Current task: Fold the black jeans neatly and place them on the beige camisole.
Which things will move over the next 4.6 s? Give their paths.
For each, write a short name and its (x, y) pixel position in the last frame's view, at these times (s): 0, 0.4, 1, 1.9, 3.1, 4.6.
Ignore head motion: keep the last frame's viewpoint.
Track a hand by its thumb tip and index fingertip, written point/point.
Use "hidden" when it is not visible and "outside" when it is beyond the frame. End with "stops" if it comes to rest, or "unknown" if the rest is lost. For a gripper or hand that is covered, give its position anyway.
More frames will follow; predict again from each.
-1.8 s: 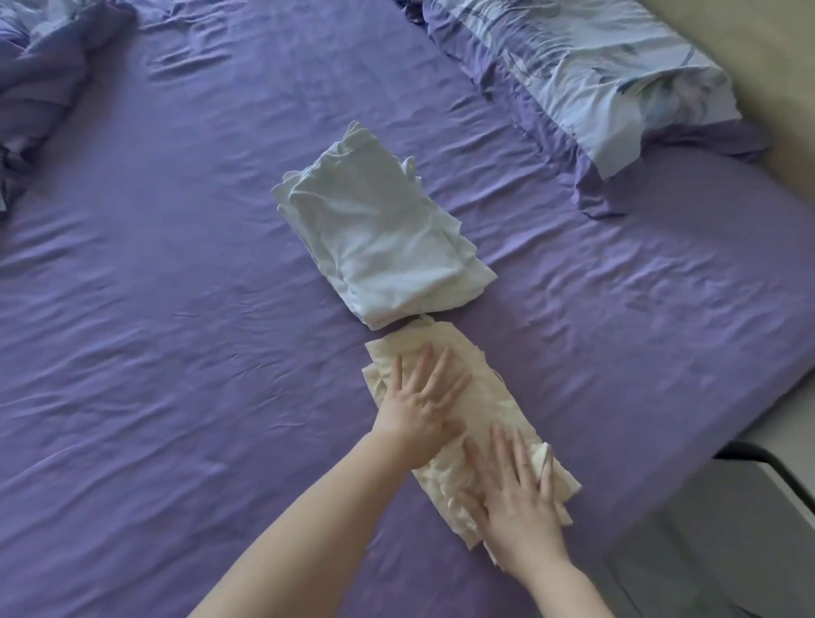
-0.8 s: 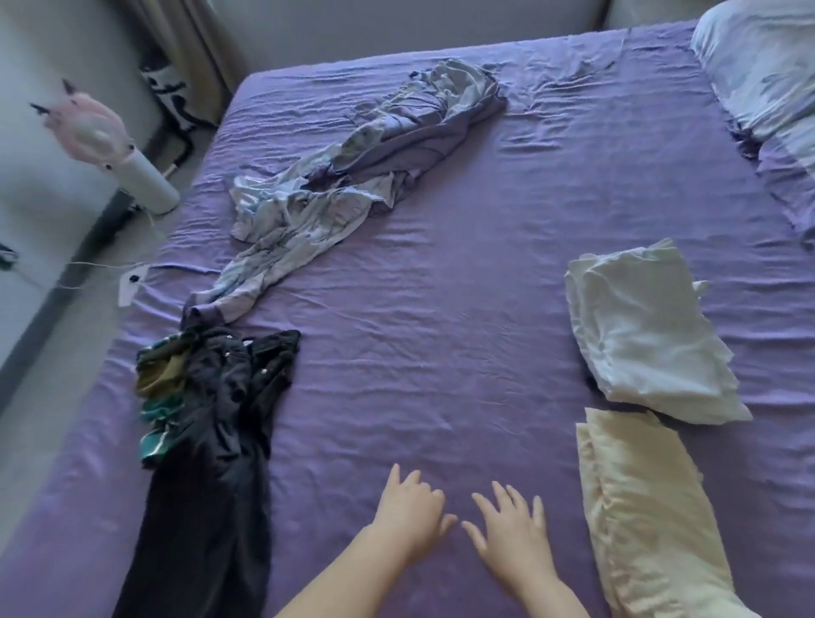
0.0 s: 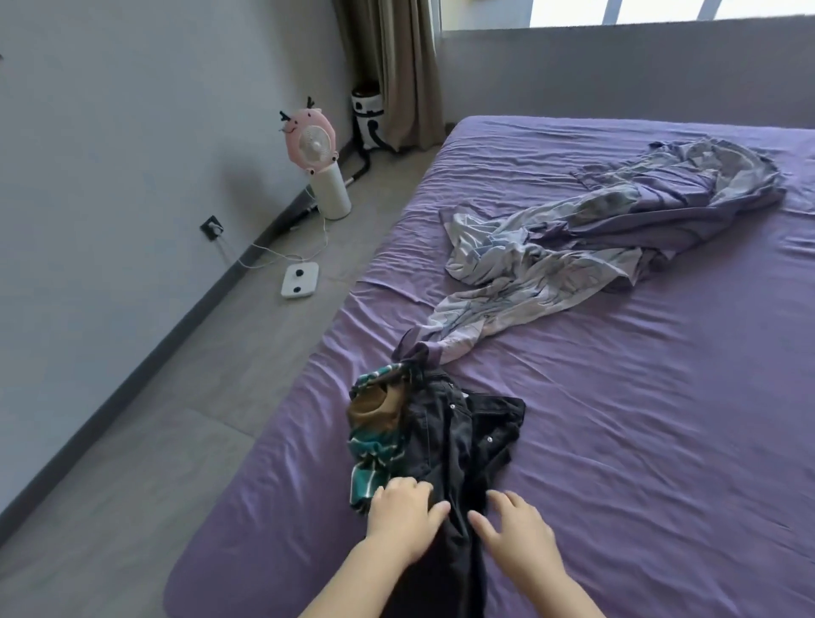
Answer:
black denim skirt (jeans): (448, 497) (448, 497) (474, 490) hidden hidden hidden
left hand: (446, 498)/(427, 484) (465, 416)/(444, 384) (432, 407)/(424, 367) unknown
right hand: (468, 507)/(485, 482) (473, 434)/(491, 408) (549, 449)/(535, 400) unknown

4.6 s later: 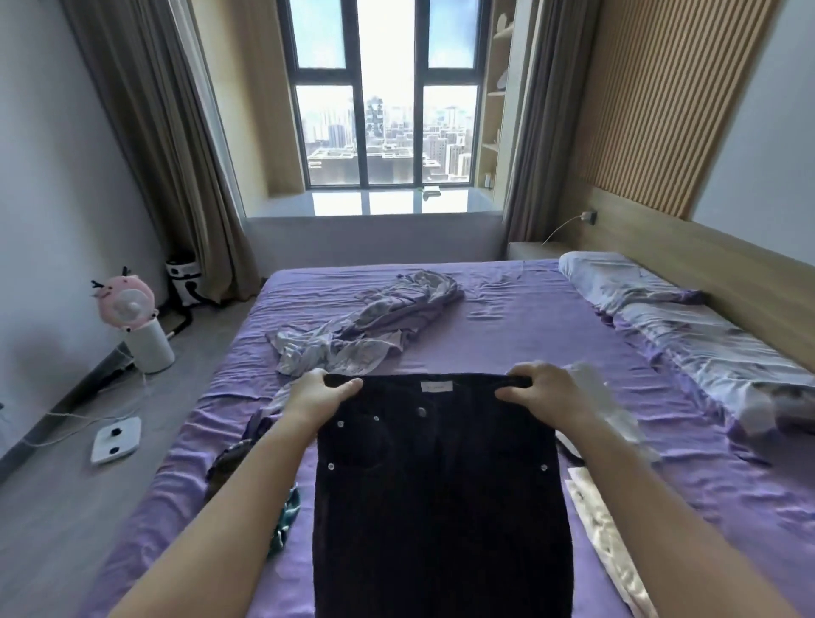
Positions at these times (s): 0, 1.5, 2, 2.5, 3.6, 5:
black denim skirt (jeans): (442, 535) (418, 487) (416, 486) (420, 501) (413, 505) (414, 489)
left hand: (362, 380)/(344, 392) (414, 441)/(415, 425) (409, 442)/(407, 433) (419, 472)/(421, 472) (413, 459)/(412, 459) (407, 431)/(407, 424)
right hand: (495, 394)/(500, 390) (422, 441)/(413, 426) (434, 428)/(425, 423) (418, 463)/(420, 441) (414, 487)/(421, 477) (417, 429)/(416, 426)

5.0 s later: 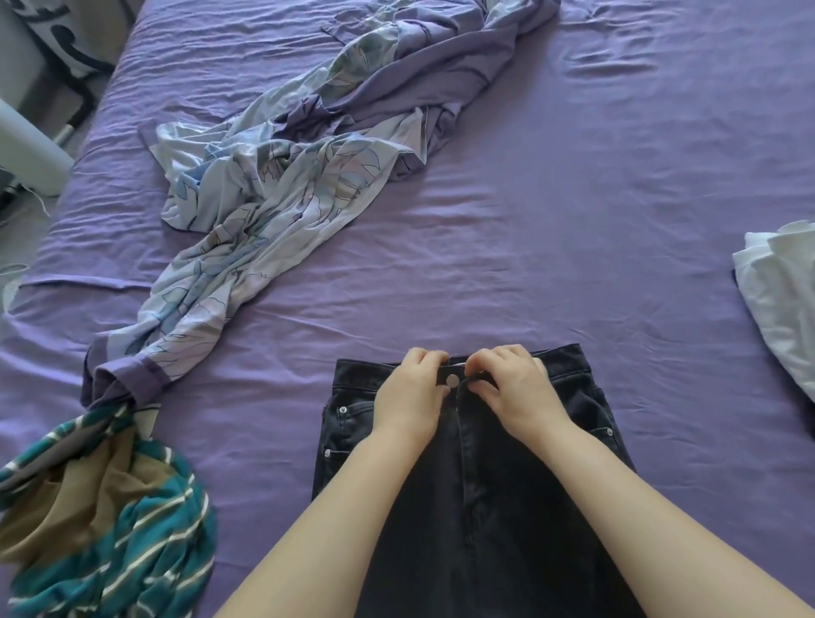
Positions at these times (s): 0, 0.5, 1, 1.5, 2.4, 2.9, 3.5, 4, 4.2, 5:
black denim skirt (jeans): (469, 542) (473, 538) (476, 540) (471, 543) (468, 536) (472, 538) (471, 538) (468, 571) stops
left hand: (446, 380)/(446, 357) (462, 363)/(448, 364) (470, 362)/(458, 368) (459, 361)/(450, 349) (466, 365)/(463, 355) (465, 369)/(458, 351) (477, 378)/(471, 339) (411, 442)/(407, 402) (412, 452)/(386, 417) (426, 437)/(376, 387)
right hand: (470, 376)/(468, 365) (480, 385)/(471, 378) (467, 376)/(469, 367) (464, 368)/(465, 357) (474, 374)/(464, 360) (479, 372)/(466, 357) (472, 360)/(475, 354) (496, 431)/(496, 388) (489, 419)/(490, 383) (504, 437)/(514, 383)

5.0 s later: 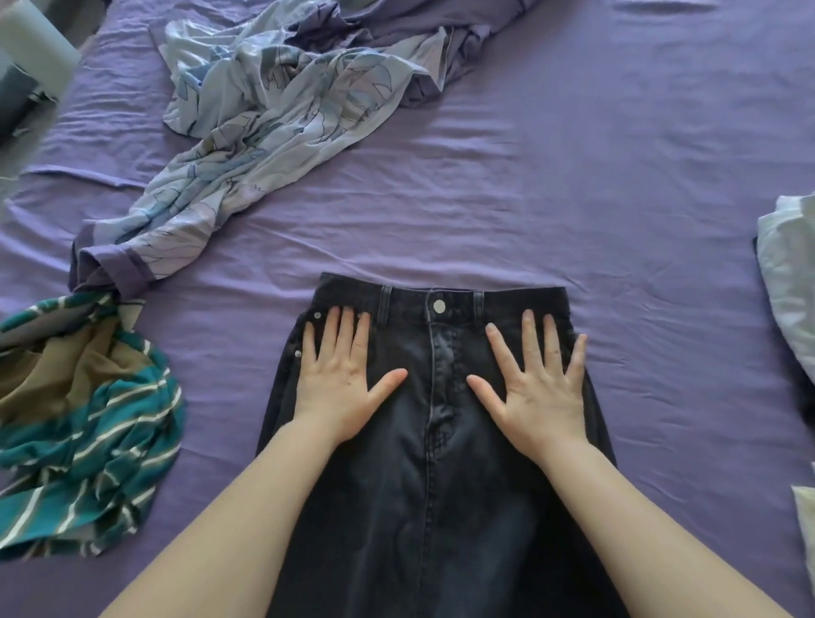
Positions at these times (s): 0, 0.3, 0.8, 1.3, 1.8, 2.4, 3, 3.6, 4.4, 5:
black denim skirt (jeans): (436, 497) (436, 497) (436, 497) (436, 497) (436, 497) (413, 478) (419, 468) (453, 482) (435, 534) (474, 568)
left hand: (398, 364)/(356, 311) (442, 508)/(428, 450) (391, 609)/(392, 527) outside (599, 615)/(645, 583) (575, 320)/(562, 290) (601, 412)/(609, 401) (609, 392)/(600, 387) outside outside
right hand: (476, 374)/(497, 325) (461, 516)/(472, 457) outside/(574, 600) outside outside (591, 540)/(621, 529) (583, 517)/(615, 503) (662, 486)/(657, 492) outside outside

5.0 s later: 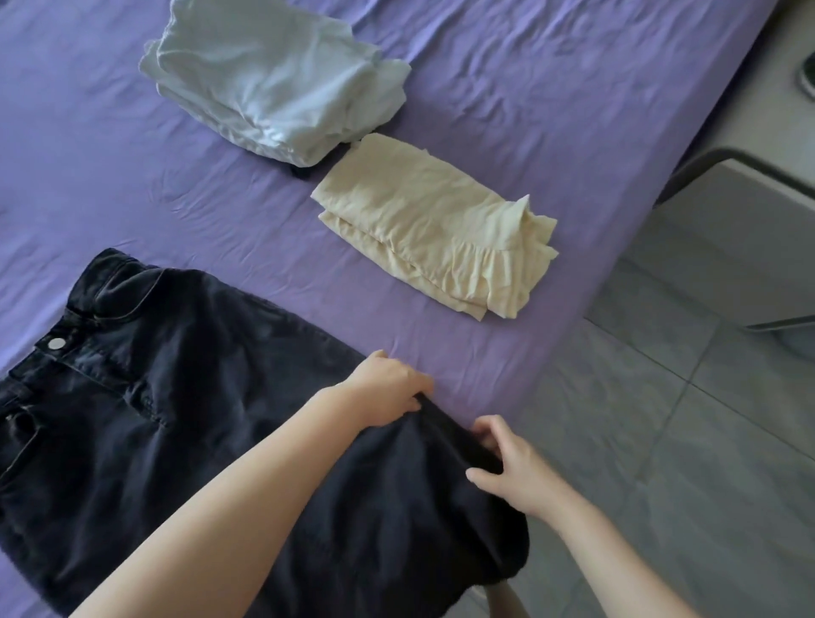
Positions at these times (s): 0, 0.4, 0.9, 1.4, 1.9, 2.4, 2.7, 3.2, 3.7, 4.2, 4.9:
black denim skirt (jeans): (236, 446) (255, 468) (270, 480) (281, 497) (258, 492) (239, 478) (239, 478) (239, 478) (199, 532) (202, 538) (212, 520)
left hand: (423, 405)/(427, 392) (478, 463)/(480, 437) (496, 479)/(495, 456) (513, 473)/(501, 440) (480, 469)/(501, 416) (379, 566)/(361, 509) outside/(312, 592) outside outside outside outside
right hand: (466, 469)/(468, 431) (502, 488)/(495, 470) (549, 487)/(556, 468) (556, 488)/(573, 501) (516, 498)/(525, 447) (393, 546)/(366, 505) (356, 599)/(303, 581) outside outside outside outside

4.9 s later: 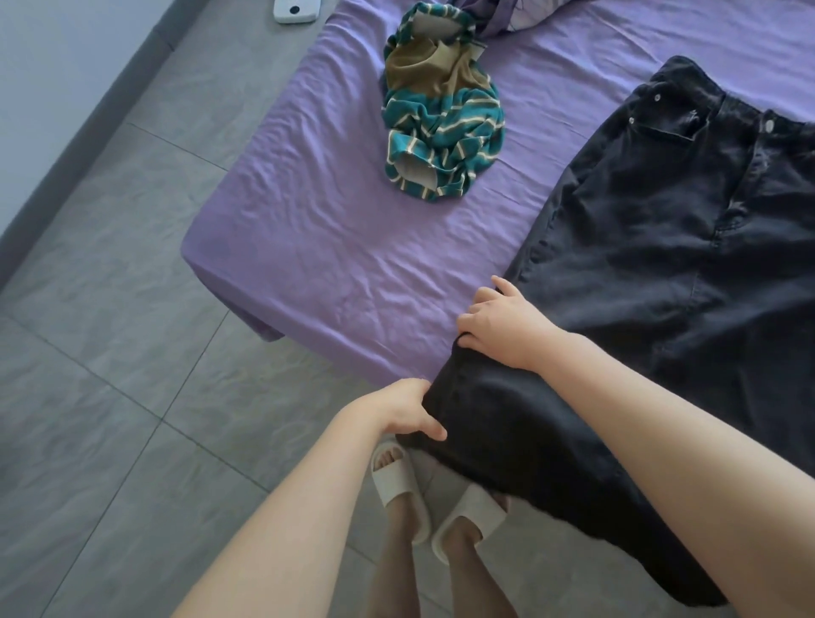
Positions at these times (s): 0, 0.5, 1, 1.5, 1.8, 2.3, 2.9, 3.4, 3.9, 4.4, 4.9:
black denim skirt (jeans): (681, 325) (675, 325) (678, 331) (685, 328) (682, 329) (665, 310) (625, 312) stops
left hand: (447, 432)/(443, 410) (449, 392)/(426, 417) (453, 372)/(441, 353) (510, 297)/(489, 296) (537, 267)/(525, 270) (588, 154)/(576, 151) (665, 157)/(668, 115) (751, 181)/(761, 135) (752, 184)/(747, 148) (684, 287)/(690, 252) (544, 464)/(579, 427)
right hand: (456, 334)/(463, 332) (470, 350)/(460, 312) (510, 319)/(514, 281) (526, 241)/(529, 196) (585, 208)/(621, 176) (622, 165)/(639, 133) (691, 155)/(717, 126) (742, 184)/(771, 155) (747, 192)/(773, 164) (686, 292)/(706, 265) (587, 483)/(606, 445)

